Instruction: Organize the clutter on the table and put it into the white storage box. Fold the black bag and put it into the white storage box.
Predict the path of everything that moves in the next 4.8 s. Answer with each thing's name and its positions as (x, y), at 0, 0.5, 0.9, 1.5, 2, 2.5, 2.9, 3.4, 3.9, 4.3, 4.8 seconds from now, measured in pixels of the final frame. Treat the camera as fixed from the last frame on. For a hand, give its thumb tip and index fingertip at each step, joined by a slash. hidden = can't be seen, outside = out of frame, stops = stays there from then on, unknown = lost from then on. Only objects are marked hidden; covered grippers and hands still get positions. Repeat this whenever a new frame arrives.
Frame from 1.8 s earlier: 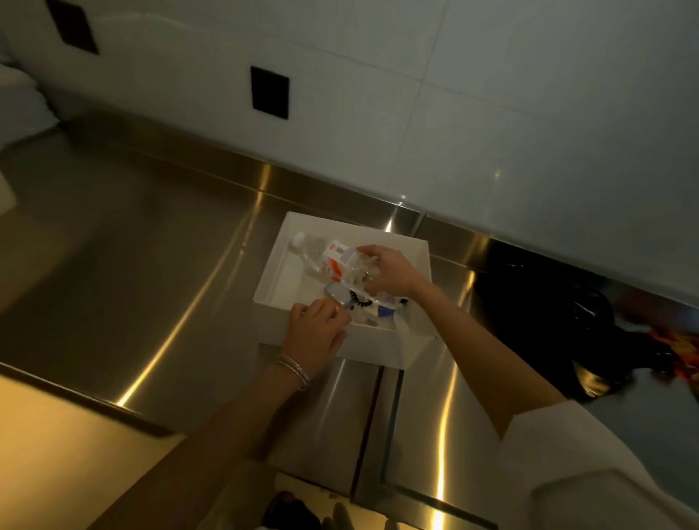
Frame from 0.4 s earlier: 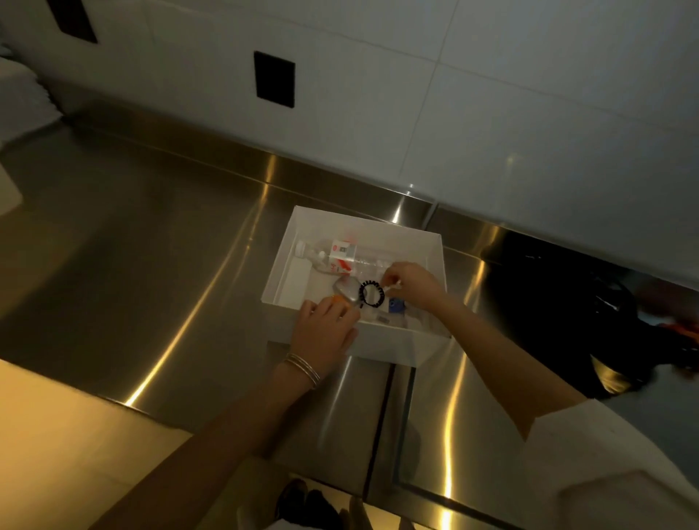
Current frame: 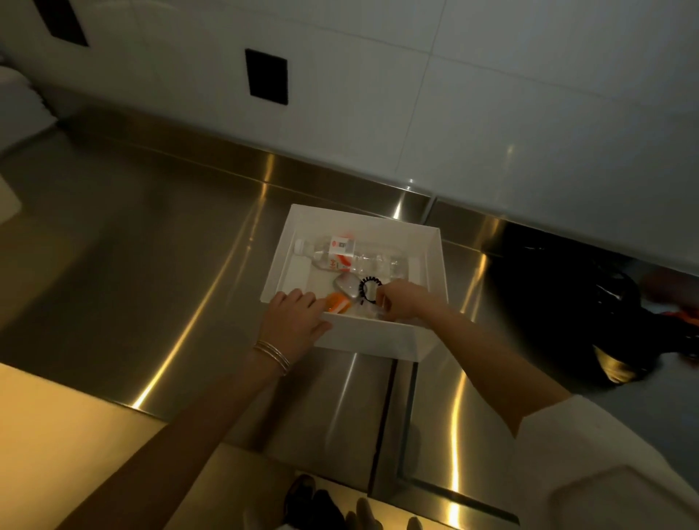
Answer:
glossy black bag: (584, 314) (584, 314) (584, 314) (584, 314) (609, 316) (605, 314) (599, 312) (566, 345) (529, 362) (535, 382) (538, 385)
left hand: (324, 331)/(315, 315) (321, 334)/(315, 316) (331, 332)/(326, 313) (484, 334)/(472, 317) (576, 357)/(582, 330) (607, 348)/(629, 309) (611, 368)/(625, 351) (570, 451)/(590, 428) (573, 439)/(589, 419) (554, 342)/(588, 313) (556, 380)/(541, 361)
right hand: (381, 317)/(380, 306) (326, 277)/(333, 274) (340, 280)/(340, 274) (515, 319)/(524, 289) (649, 365)/(665, 325) (660, 356)/(670, 312) (671, 367)/(668, 331) (654, 401)/(671, 366) (616, 401)/(630, 363) (582, 384)/(583, 354) (591, 395)/(602, 355)

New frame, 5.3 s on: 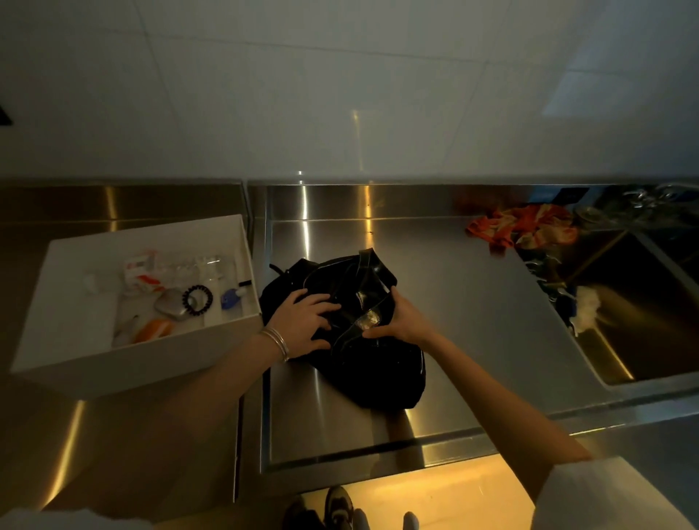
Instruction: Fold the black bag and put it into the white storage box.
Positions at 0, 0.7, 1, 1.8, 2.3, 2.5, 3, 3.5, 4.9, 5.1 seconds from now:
glossy black bag: (352, 333) (355, 339) (360, 336) (404, 282) (292, 202) (207, 213) (105, 252) (155, 281) (138, 289) (141, 288)
left hand: (333, 341)/(334, 325) (361, 303)/(374, 244) (347, 317)/(351, 261) (369, 252)/(366, 212) (247, 169)/(217, 99) (155, 182)/(108, 108) (53, 226)/(9, 167) (136, 263)/(113, 225) (163, 319)/(127, 234) (162, 320)/(128, 231)
right hand: (359, 336)/(382, 290) (370, 335)/(388, 294) (387, 321)/(385, 291) (424, 252)/(430, 227) (314, 162)/(318, 131) (224, 174)/(228, 138) (120, 218)/(132, 189) (218, 245)/(219, 239) (165, 298)/(178, 237) (169, 293)/(177, 236)

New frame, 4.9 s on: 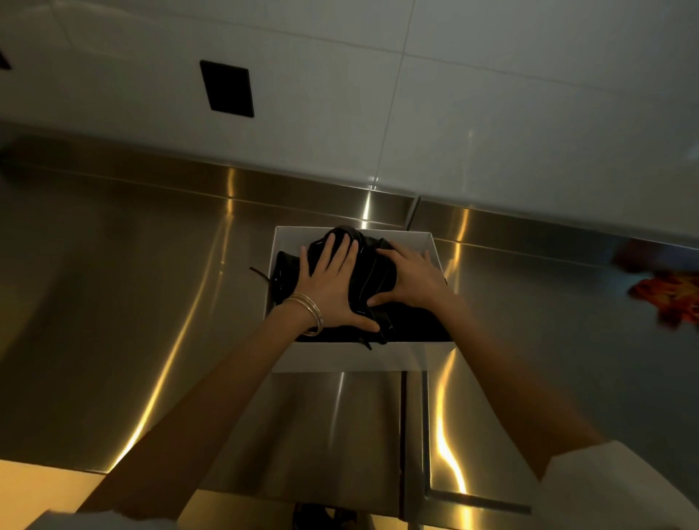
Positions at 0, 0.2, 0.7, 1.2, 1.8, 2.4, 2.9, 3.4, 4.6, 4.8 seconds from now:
left hand: (377, 326)/(354, 238) (374, 326)/(353, 235) (351, 335)/(353, 308) (400, 330)/(396, 312) (287, 298)/(301, 292) (281, 269)/(281, 261) (288, 246)/(295, 246) (380, 249)/(375, 224) (335, 247)/(341, 212) (279, 273)/(283, 240)
right hand: (367, 303)/(378, 245) (372, 299)/(380, 245) (383, 322)/(373, 315) (408, 325)/(397, 316) (398, 290)/(386, 278) (328, 268)/(327, 236) (325, 251)/(327, 232) (426, 278)/(435, 250) (385, 259)/(384, 233) (360, 255)/(360, 228)

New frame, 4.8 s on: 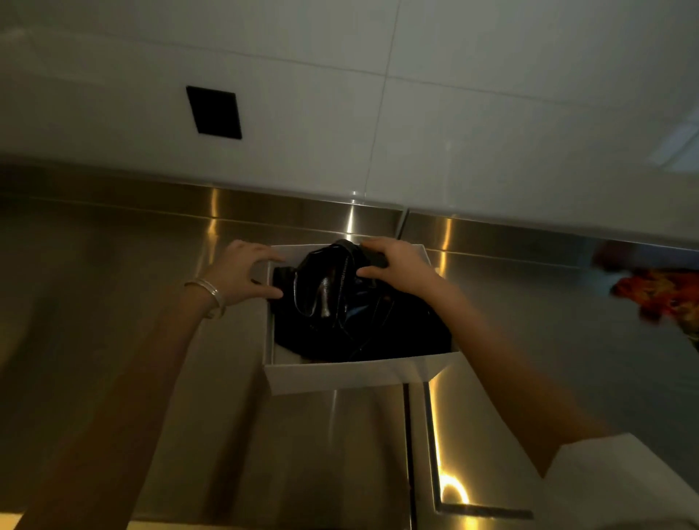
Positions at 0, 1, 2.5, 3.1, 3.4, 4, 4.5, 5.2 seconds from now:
glossy black bag: (355, 306) (373, 323) (378, 322) (390, 321) (386, 319) (378, 313) (381, 313) (383, 319)
white storage box: (356, 322) (369, 332) (378, 338) (387, 341) (384, 336) (383, 334) (385, 337) (387, 340)
left hand: (279, 293)/(282, 260) (337, 303)/(324, 307) (290, 275)/(300, 255) (313, 347)/(324, 337) (300, 344)/(300, 334) (311, 339)/(300, 325) (309, 337)/(304, 314) (353, 365)/(338, 354)
right hand: (359, 272)/(358, 245) (363, 277)/(350, 268) (431, 342)/(425, 322) (436, 355)/(427, 346) (431, 357)/(425, 354) (417, 363)/(410, 359) (427, 365)/(423, 359) (430, 366)/(425, 353)

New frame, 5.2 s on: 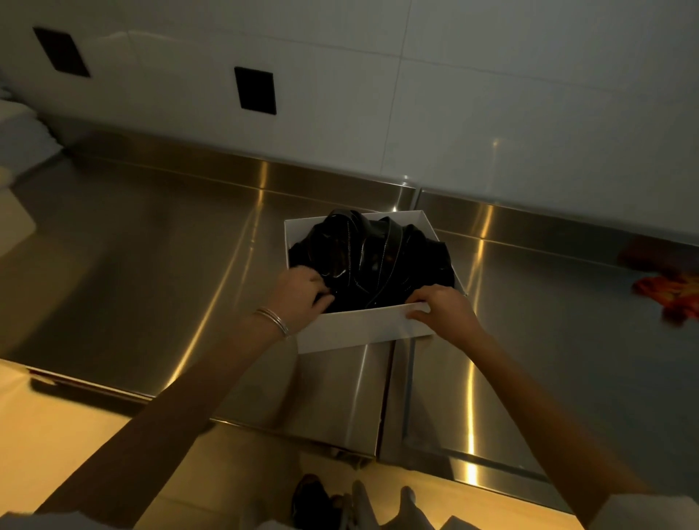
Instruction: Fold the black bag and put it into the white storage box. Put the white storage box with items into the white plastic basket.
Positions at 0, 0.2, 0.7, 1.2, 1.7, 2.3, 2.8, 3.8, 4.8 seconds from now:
glossy black bag: (369, 262) (371, 260) (368, 259) (318, 251) (187, 239) outside outside outside outside
white storage box: (371, 282) (373, 279) (370, 283) (326, 285) (203, 274) outside outside outside outside
left hand: (336, 294)/(327, 288) (363, 336)/(364, 309) (320, 337)/(338, 312) (283, 329)/(295, 301) (164, 330)/(164, 298) outside outside outside outside
right hand: (407, 309)/(406, 300) (409, 312)/(409, 299) (401, 319)/(398, 304) (358, 306)/(355, 280) (254, 299)/(246, 274) (34, 311)/(8, 285) outside outside outside

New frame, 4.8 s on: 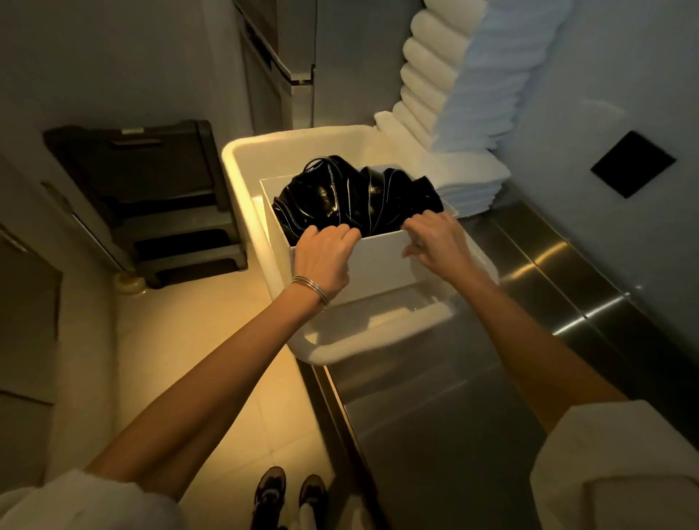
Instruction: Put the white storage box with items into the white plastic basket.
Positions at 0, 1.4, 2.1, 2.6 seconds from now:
glossy black bag: (356, 200) (335, 180) (332, 171) (332, 171)
white storage box: (360, 229) (337, 201) (334, 191) (334, 191)
left hand: (333, 268)/(348, 247) (305, 238)/(320, 214) (329, 215)/(318, 209) (324, 224)/(316, 219)
right hand: (407, 256)/(412, 238) (389, 228)/(381, 223) (357, 215)/(365, 207) (358, 213)/(366, 206)

